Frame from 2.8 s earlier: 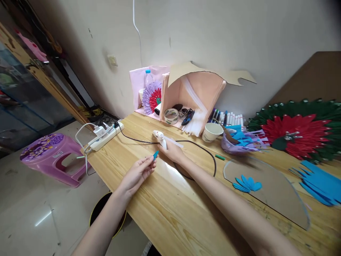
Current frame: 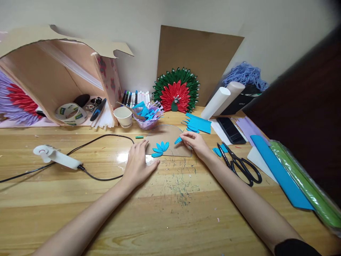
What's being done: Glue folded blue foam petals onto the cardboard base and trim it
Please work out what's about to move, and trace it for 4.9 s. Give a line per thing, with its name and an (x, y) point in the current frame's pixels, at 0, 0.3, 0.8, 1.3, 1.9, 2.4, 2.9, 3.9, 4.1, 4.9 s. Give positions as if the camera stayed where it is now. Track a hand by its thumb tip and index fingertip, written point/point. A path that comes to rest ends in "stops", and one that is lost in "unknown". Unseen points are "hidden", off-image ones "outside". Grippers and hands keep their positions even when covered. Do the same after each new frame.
folded blue petal: (178, 141) (178, 142) (177, 144) (174, 151) (172, 152) (170, 150) stops
right hand: (180, 136)/(180, 137) (180, 137)/(180, 137) (178, 140)/(178, 140) (175, 147)/(176, 145) (175, 148)/(175, 146) (174, 151)/(174, 154) stops

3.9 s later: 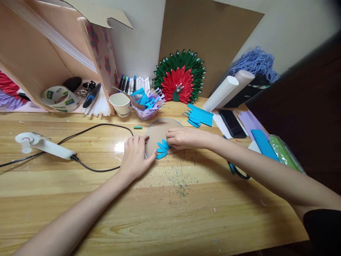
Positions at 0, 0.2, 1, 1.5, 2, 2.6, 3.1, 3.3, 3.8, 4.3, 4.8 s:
right hand: (173, 144)/(174, 147) (174, 144)/(174, 147) (173, 146)/(174, 147) (174, 138)/(175, 141) (169, 139)/(169, 141) (169, 139)/(169, 141) (174, 140)/(173, 141) (175, 143)/(175, 145) (174, 144)/(176, 147) (176, 142)/(176, 145) (181, 154)/(173, 149)

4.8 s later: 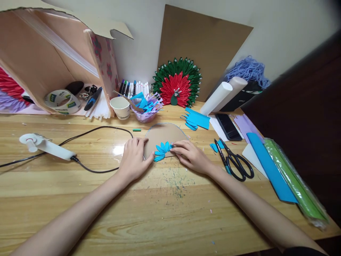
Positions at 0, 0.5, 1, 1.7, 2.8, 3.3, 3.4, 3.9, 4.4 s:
folded blue petal: (214, 147) (214, 147) (214, 147) (214, 147) (214, 147) (215, 142) (215, 143) (210, 146) (203, 148)
left hand: (154, 152)/(149, 141) (159, 163)/(153, 137) (159, 162)/(153, 137) (159, 162)/(153, 138) (215, 158)/(220, 152) (215, 142)/(217, 135) (215, 142)/(217, 136) (214, 149)/(209, 150) (205, 148)/(202, 149)
right hand: (178, 156)/(170, 151) (178, 156)/(171, 152) (178, 156)/(170, 152) (178, 155)/(171, 149) (222, 150)/(227, 144) (225, 151)/(229, 146) (225, 149)/(229, 146) (216, 145)/(215, 144) (209, 148)/(204, 146)

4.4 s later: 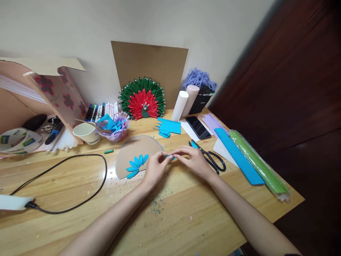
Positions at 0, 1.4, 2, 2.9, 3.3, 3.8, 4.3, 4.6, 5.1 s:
right hand: (176, 155)/(171, 155) (176, 157)/(176, 158) (176, 159)/(175, 160) (174, 160)/(175, 161) stops

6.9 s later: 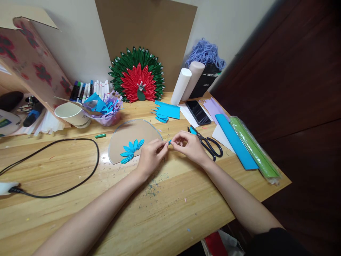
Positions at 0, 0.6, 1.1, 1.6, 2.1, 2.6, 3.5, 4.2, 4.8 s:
left hand: (168, 145)/(170, 148) (168, 147)/(168, 150) (164, 141)/(165, 144) (170, 145)/(171, 146) (170, 145)/(171, 147) (167, 143)/(170, 148) (170, 145)/(170, 147) (169, 147)/(174, 142) (171, 149)/(174, 147)

